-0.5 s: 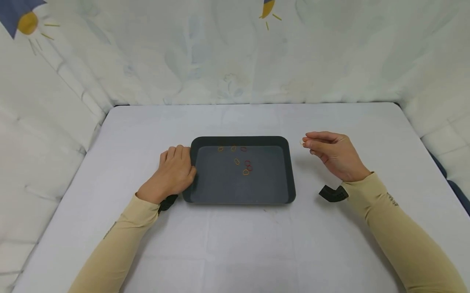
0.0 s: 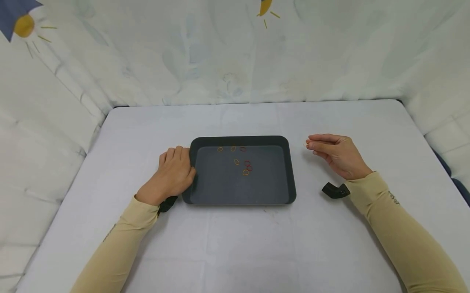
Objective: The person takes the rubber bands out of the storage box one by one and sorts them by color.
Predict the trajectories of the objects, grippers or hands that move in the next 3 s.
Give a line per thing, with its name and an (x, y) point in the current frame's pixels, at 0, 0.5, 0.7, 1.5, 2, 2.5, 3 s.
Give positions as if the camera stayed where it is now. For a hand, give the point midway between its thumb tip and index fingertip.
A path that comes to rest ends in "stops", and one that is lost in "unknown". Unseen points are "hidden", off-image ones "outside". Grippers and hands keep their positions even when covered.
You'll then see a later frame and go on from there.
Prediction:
yellow rubber band: (307, 142) (305, 148) (305, 149) (304, 153) (305, 155) (305, 155) hidden
right hand: (305, 141) (300, 146) (301, 148) (300, 147) (305, 144) (288, 141) (261, 144)

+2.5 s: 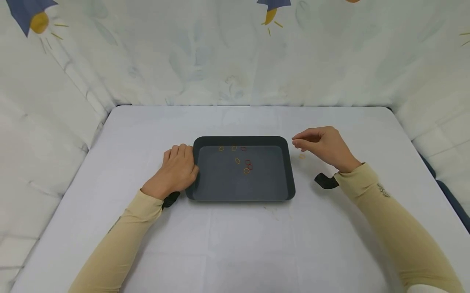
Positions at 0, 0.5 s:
right hand: (288, 141) (262, 142)

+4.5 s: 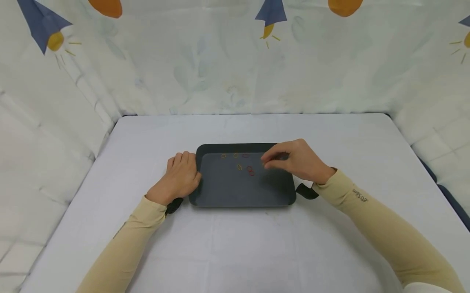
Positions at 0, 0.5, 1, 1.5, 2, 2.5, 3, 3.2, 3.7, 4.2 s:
yellow rubber band: (263, 164) (281, 153) (294, 147) (299, 146) (304, 146) (304, 147) (306, 150) (306, 151) (305, 154) (306, 158)
right hand: (258, 166) (277, 154) (291, 146) (296, 144) (301, 144) (302, 145) (303, 147) (303, 148) (302, 152) (302, 155)

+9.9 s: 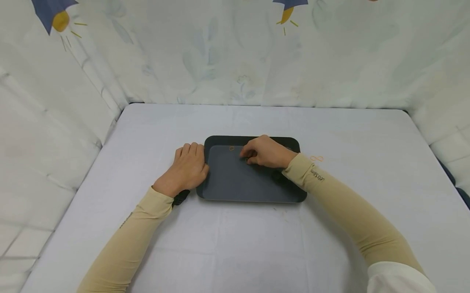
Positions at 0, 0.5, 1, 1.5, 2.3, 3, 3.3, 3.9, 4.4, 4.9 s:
yellow rubber band: (246, 160) (245, 160) (244, 161) (245, 160) (248, 157) (259, 157) (267, 155) (286, 150) (301, 146) (311, 144)
right hand: (237, 161) (237, 162) (237, 162) (237, 160) (243, 160) (255, 160) (262, 158) (281, 151) (297, 145) (307, 143)

